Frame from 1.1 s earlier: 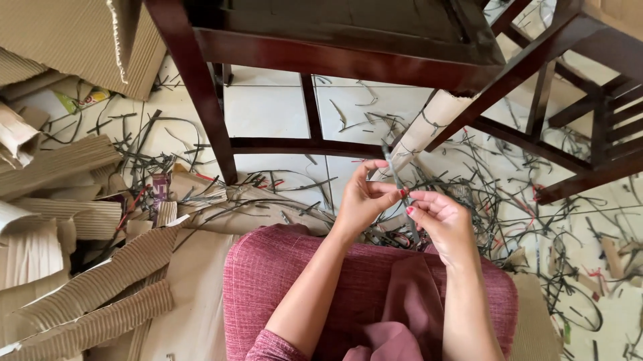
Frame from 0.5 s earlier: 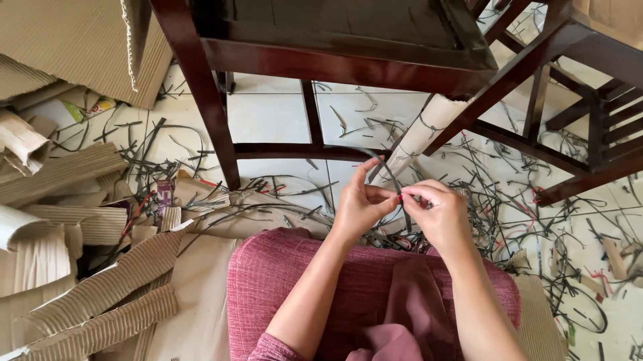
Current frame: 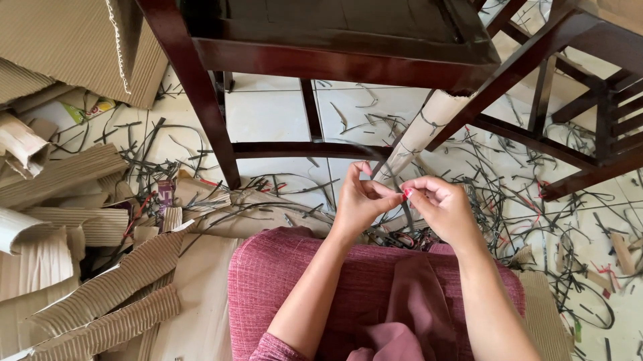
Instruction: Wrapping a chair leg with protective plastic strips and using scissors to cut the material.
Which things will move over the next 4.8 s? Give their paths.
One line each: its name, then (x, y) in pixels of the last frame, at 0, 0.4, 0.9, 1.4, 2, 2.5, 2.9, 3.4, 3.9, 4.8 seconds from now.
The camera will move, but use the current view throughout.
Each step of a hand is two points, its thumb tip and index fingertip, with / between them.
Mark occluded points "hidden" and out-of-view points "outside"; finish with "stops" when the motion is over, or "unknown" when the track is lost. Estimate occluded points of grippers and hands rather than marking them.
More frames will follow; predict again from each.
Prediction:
dark grey plastic strip: (403, 196) (398, 192) (403, 185) (398, 187) (384, 176) (336, 164) (334, 170) (344, 164) (366, 166) (341, 155)
left hand: (404, 199)/(377, 173) (407, 202)/(370, 181) (403, 192)/(401, 184) (398, 192)/(396, 187) (379, 174)/(381, 173) (339, 161)/(336, 169) (334, 168)/(334, 178) (344, 169)/(342, 174) (360, 172)/(361, 170) (336, 162)/(339, 161)
right hand: (411, 194)/(403, 189) (412, 202)/(408, 196) (410, 194)/(407, 195) (403, 191)/(405, 194) (423, 170)/(416, 170) (468, 165)/(465, 174) (484, 174)/(476, 183) (402, 205)/(406, 208) (361, 203)/(378, 211) (379, 200)/(380, 178)

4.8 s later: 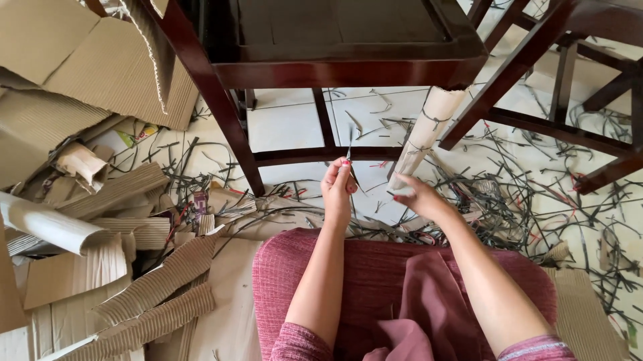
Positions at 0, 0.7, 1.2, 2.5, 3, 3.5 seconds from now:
dark grey plastic strip: (349, 156) (347, 155) (347, 155) (329, 177) (335, 178) (279, 160)
left hand: (344, 163)/(348, 162) (345, 160)/(349, 158) (346, 164)/(348, 160) (331, 181)/(326, 162) (327, 175)/(328, 174) (264, 165)/(269, 167)
right hand: (391, 198)/(391, 177) (381, 192)/(384, 189) (399, 162)/(393, 172) (336, 158)/(331, 161) (338, 182)/(339, 181) (365, 210)/(365, 209)

